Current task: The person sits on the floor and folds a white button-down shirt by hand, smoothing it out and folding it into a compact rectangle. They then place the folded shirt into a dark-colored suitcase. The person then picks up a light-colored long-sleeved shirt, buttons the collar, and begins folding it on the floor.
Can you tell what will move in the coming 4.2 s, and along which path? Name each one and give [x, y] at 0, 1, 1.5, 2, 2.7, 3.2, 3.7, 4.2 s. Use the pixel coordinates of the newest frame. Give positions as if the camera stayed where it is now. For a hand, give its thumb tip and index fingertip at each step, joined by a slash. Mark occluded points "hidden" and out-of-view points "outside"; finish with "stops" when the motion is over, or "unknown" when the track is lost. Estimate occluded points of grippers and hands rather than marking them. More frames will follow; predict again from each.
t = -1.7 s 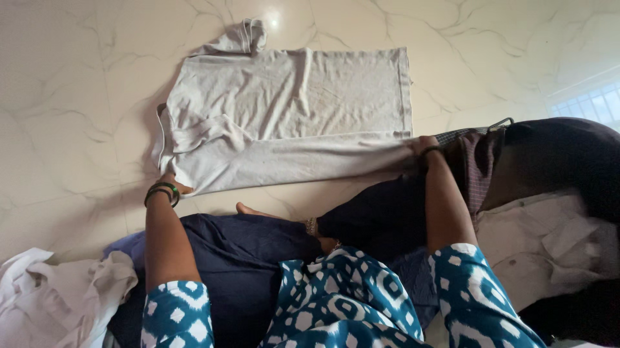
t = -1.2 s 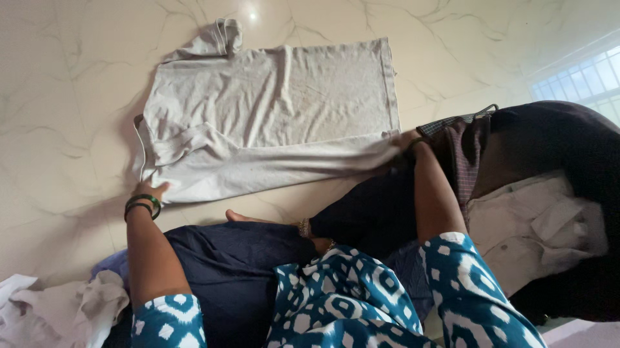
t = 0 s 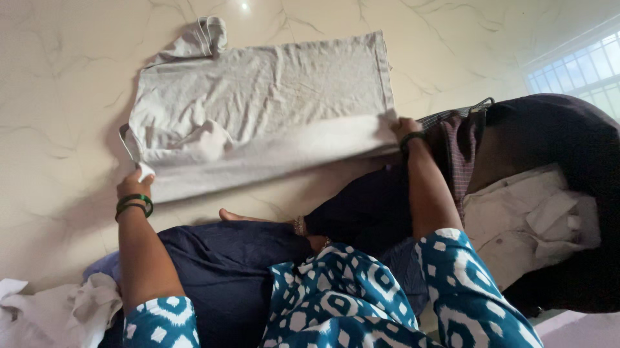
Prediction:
light grey T-shirt: [260, 114] [266, 116] [265, 114] [268, 110] [274, 108] [272, 112] [272, 111] [274, 116]
left hand: [151, 173]/[141, 170] [163, 168]/[153, 166] [171, 162]/[165, 151] [198, 152]/[187, 156] [198, 154]/[193, 143] [191, 108]/[193, 106] [199, 180]/[195, 175] [209, 181]/[201, 151]
right hand: [384, 129]/[398, 120] [393, 121]/[401, 118] [389, 125]/[394, 113] [388, 122]/[390, 117] [366, 134]/[365, 130] [359, 143]/[358, 140] [355, 146]/[355, 143] [343, 167]/[343, 136]

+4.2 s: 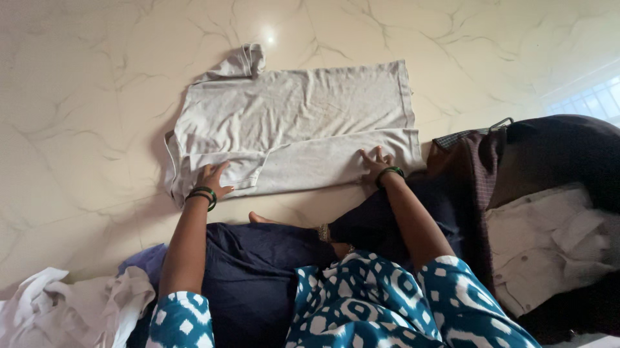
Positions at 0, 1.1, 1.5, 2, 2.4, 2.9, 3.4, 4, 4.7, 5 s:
light grey T-shirt: [295, 130] [297, 150] [297, 156] [301, 158] [297, 155] [300, 167] [293, 168] [301, 169] [293, 168] [295, 162]
left hand: [232, 190]/[226, 161] [224, 178]/[217, 162] [214, 175]/[195, 163] [253, 128]/[247, 118] [245, 96]/[245, 94] [207, 188]/[214, 180] [183, 169]/[180, 161] [193, 164]/[196, 154] [183, 166]/[173, 160] [199, 171]/[193, 163]
right hand: [360, 180]/[360, 151] [367, 147]/[375, 129] [377, 135]/[405, 127] [372, 144]/[380, 127] [372, 143]/[383, 131] [384, 127]/[391, 121] [386, 107]/[392, 94] [423, 109]/[418, 111] [399, 125]/[400, 124] [356, 139]/[355, 134]

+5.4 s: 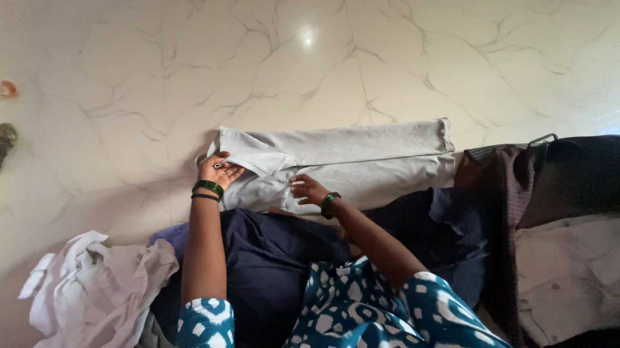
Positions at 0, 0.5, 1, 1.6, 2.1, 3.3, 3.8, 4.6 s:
light grey T-shirt: [329, 166] [326, 165] [328, 167] [326, 169] [325, 172] [290, 161] [294, 158] [288, 159]
left hand: [221, 157]/[225, 156] [240, 170]/[244, 176] [229, 156]/[240, 158] [228, 147]/[233, 148] [271, 210]/[261, 173] [246, 190]/[228, 154] [253, 185]/[240, 152] [268, 180]/[260, 154]
right hand: [293, 189]/[291, 182] [284, 179]/[281, 180] [280, 179]/[276, 169] [292, 151]/[285, 155] [354, 190]/[374, 163] [406, 132]/[417, 146] [416, 130]/[425, 132] [352, 147]/[355, 147]

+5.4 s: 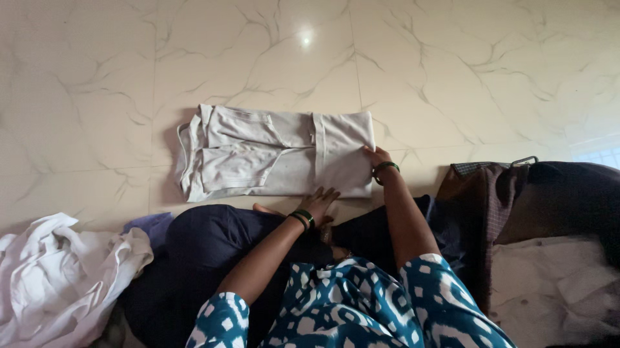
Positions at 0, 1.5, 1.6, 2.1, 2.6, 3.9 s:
light grey T-shirt: [281, 155] [295, 150] [297, 150] [333, 146] [338, 150] [332, 163]
left hand: [330, 221]/[337, 193] [268, 159]/[246, 159] [268, 164]/[246, 161] [339, 196]/[337, 194] [302, 172]/[290, 172] [295, 183]/[279, 172]
right hand: [364, 145]/[364, 147] [329, 178]/[352, 163] [330, 182]/[346, 169] [386, 146]/[400, 137] [367, 176]/[379, 175] [368, 183]/[377, 168]

